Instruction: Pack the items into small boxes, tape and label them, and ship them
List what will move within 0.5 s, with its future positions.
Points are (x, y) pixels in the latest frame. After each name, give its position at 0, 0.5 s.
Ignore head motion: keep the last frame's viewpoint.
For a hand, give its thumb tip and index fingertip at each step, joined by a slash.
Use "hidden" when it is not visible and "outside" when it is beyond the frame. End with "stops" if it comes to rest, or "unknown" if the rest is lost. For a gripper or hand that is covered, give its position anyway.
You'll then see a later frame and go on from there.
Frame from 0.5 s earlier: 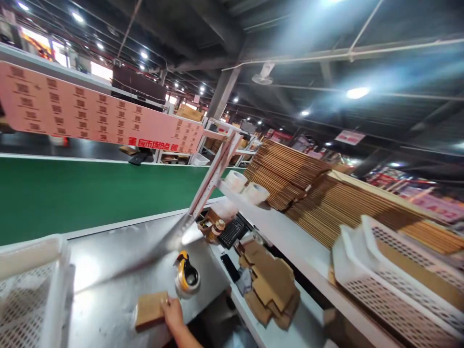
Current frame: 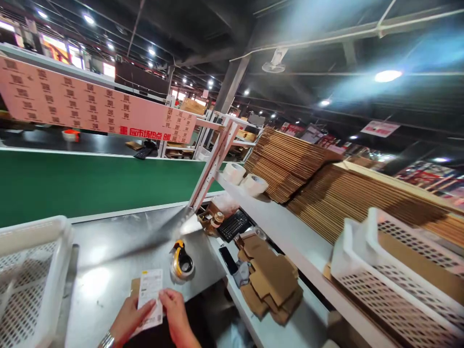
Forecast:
white shipping label: (150, 298) (183, 302)
left hand: (160, 300)/(153, 306) (197, 321)/(188, 327)
right hand: (158, 289)/(155, 303) (204, 322)/(192, 327)

